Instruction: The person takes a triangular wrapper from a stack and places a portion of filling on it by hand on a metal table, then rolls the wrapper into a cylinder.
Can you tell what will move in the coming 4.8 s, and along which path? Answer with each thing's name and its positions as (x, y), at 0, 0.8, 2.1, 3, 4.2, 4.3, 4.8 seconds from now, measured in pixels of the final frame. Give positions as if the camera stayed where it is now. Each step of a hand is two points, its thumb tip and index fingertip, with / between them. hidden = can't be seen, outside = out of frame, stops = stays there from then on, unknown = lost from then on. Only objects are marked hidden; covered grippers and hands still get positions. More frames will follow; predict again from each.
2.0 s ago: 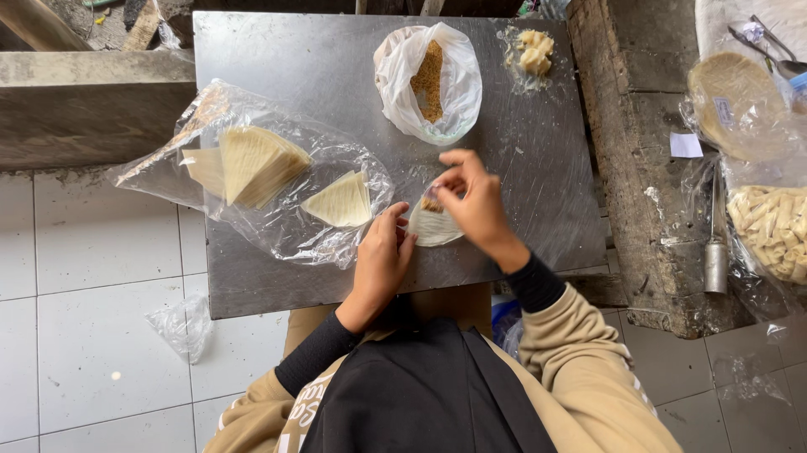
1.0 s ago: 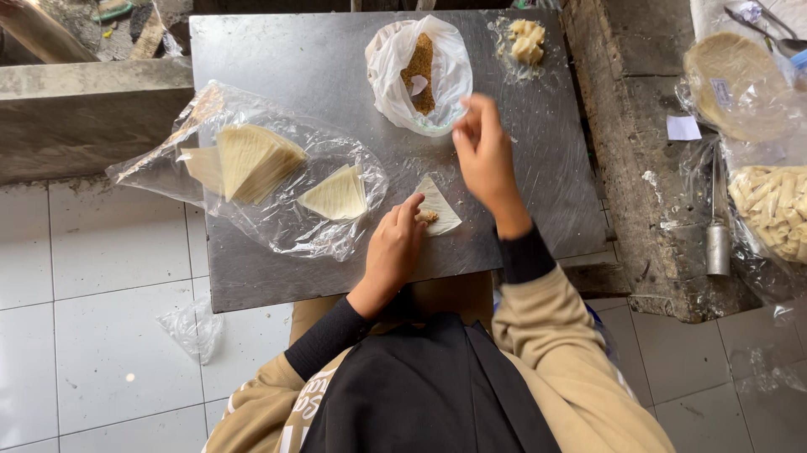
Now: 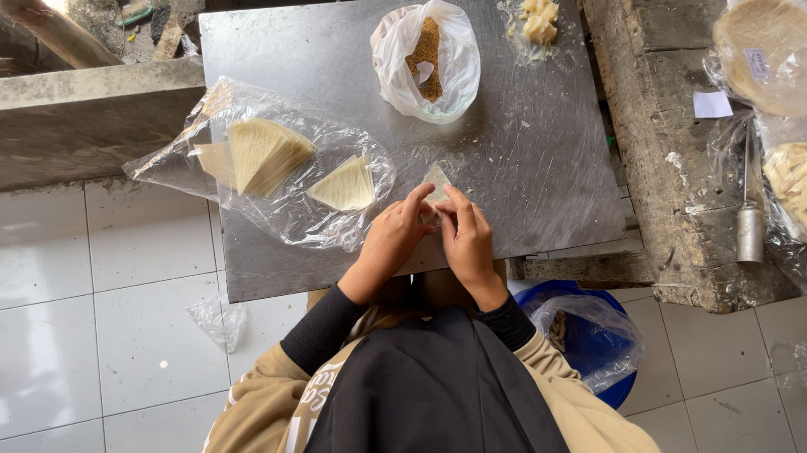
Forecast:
triangular pastry wrapper: (435, 193) (432, 188) (433, 188) (432, 191) (469, 162) (566, 134) outside
triangular pastry wrapper: (345, 186) (345, 186) (345, 186) (345, 186) (345, 186) (341, 194) (482, 182)
left hand: (432, 228)/(430, 187) (423, 198)/(422, 166) (414, 197)/(424, 180) (421, 193)/(414, 171) (312, 190)/(312, 171) (309, 194)/(311, 175) (457, 179)/(454, 154)
right hand: (442, 210)/(447, 185) (434, 198)/(442, 162) (438, 194)/(438, 170) (437, 190)/(447, 164) (480, 168)/(480, 143) (568, 149)/(581, 129) outside

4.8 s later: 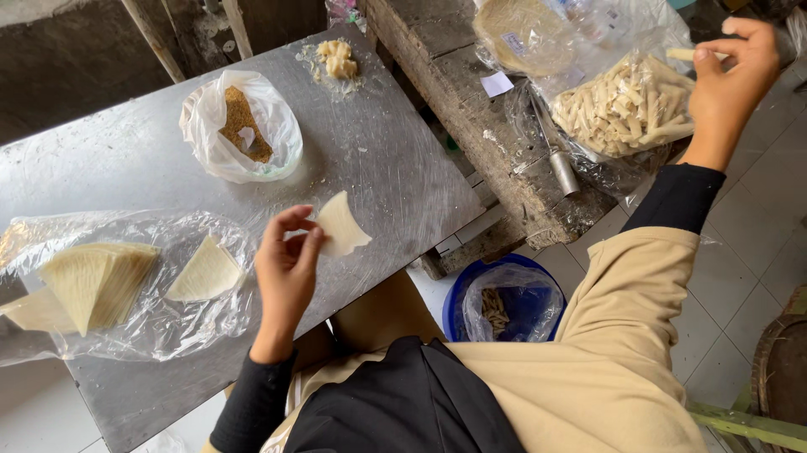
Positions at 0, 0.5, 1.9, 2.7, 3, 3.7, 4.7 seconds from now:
triangular pastry wrapper: (691, 54) (381, 218) (345, 247) (358, 249) hidden hidden hidden
triangular pastry wrapper: (340, 225) (335, 241) (335, 241) (335, 241) (335, 241) (334, 242) (327, 238)
left hand: (319, 229)/(307, 208) (390, 241)/(348, 191) (345, 257)/(301, 216) (359, 257)/(314, 217) (342, 241)/(310, 208) (315, 259)/(298, 238) (308, 264)/(291, 242)
right hand: (703, 55)/(729, 29) (392, 220)/(410, 176) (387, 228)/(376, 210) (377, 253)/(383, 222) (621, 122)/(656, 110) (358, 234)/(344, 205) (346, 229)/(334, 204)

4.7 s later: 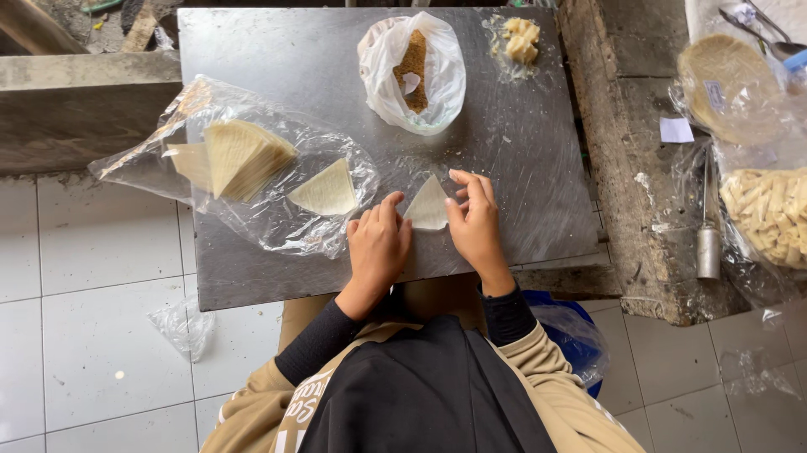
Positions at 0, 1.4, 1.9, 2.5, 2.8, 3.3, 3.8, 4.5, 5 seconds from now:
small white paper scoop: (410, 82) (410, 82) (396, 80) (394, 72) (393, 68) (432, 113) (420, 101) (406, 85) (402, 98)
right hand: (451, 202)/(452, 174) (437, 70)/(439, 61) (409, 62)/(402, 40) (403, 46)/(395, 31) (397, 63)/(407, 41) (438, 98)/(454, 75) (427, 213)/(423, 202) (411, 69)/(403, 58) (399, 88)/(398, 66)

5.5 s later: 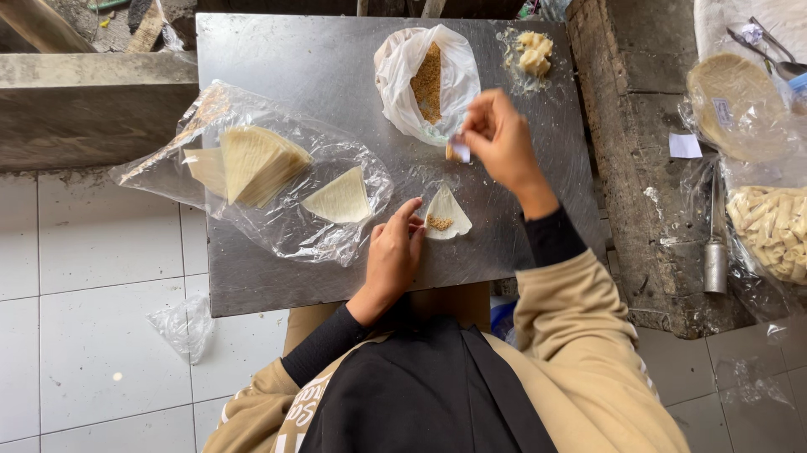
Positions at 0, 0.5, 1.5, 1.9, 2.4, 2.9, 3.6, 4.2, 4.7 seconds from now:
triangular pastry wrapper: (444, 215) (444, 215) (442, 217) (442, 213) (439, 218) (438, 206) (435, 202) (437, 200) (442, 197)
small white paper scoop: (459, 151) (446, 216) (425, 104) stops
left hand: (422, 229)/(417, 201) (424, 229)/(416, 200) (434, 235)/(427, 198) (438, 232)/(434, 199) (431, 239)/(442, 213) (429, 214)/(433, 189) (434, 210)/(426, 189) (434, 204)/(426, 185) (431, 207)/(436, 191)
right hand: (463, 130)/(471, 113) (451, 225)/(451, 218) (459, 228)/(473, 209) (446, 225)/(456, 206) (443, 226)/(449, 198) (443, 216)/(448, 180) (442, 210)/(451, 177) (443, 205)/(452, 180) (447, 208)/(452, 187)

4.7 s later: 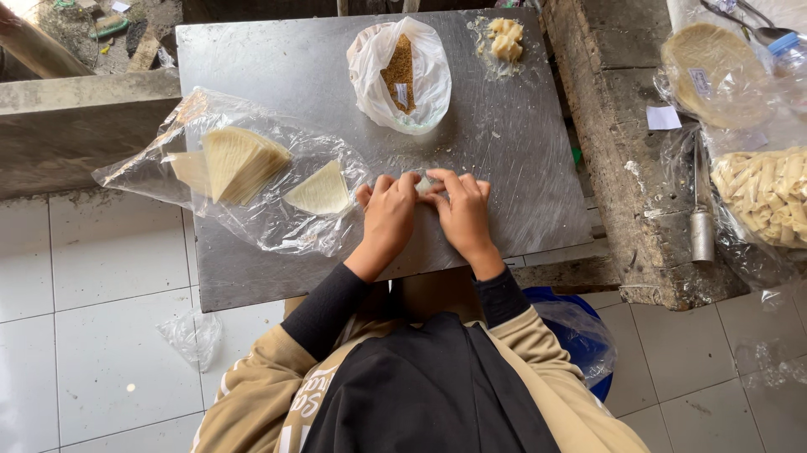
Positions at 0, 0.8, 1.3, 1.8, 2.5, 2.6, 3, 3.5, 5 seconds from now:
triangular pastry wrapper: (424, 186) (423, 191) (703, 145) hidden hidden hidden hidden hidden hidden
triangular pastry wrapper: (320, 190) (320, 190) (320, 190) (331, 188) (401, 207) (414, 194) (408, 208) (410, 200) (410, 200)
triangular pastry wrapper: hidden hidden hidden hidden (391, 219) (370, 218) (305, 205) (299, 196) (299, 196)
left hand: (412, 196)/(415, 179) (319, 172)/(304, 149) (290, 198)/(284, 189) (306, 194)/(305, 169) (385, 211)/(374, 191) (374, 211)/(359, 187) (282, 189)/(261, 171) (400, 225)/(410, 209) (400, 227)/(410, 214)
right hand: (428, 196)/(430, 173) (429, 180)/(436, 152) (709, 158)/(737, 147) outside (407, 196)/(417, 167) (428, 180)/(441, 152) (418, 196)/(432, 159) (435, 187)/(441, 157) (456, 157)/(427, 154)

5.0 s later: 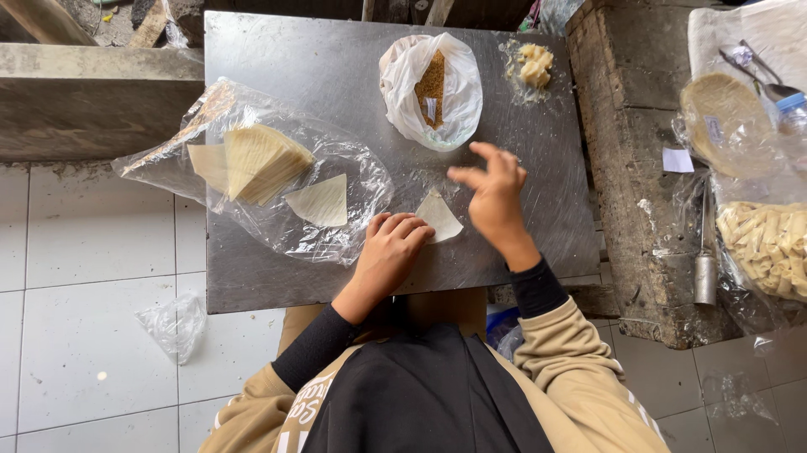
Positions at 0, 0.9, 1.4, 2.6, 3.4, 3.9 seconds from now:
small white paper scoop: (430, 108) (452, 89) (475, 79) (446, 83) (439, 94) (435, 101)
left hand: (418, 242)/(430, 230) (440, 123)/(375, 79) (404, 112)/(367, 70) (400, 233)/(397, 200) (408, 235)/(402, 199) (422, 231)/(417, 197)
right hand: (481, 178)/(453, 172) (463, 78)/(465, 43) (483, 74)/(467, 50) (446, 75)/(463, 57) (438, 222)/(433, 215) (441, 91)/(451, 71)

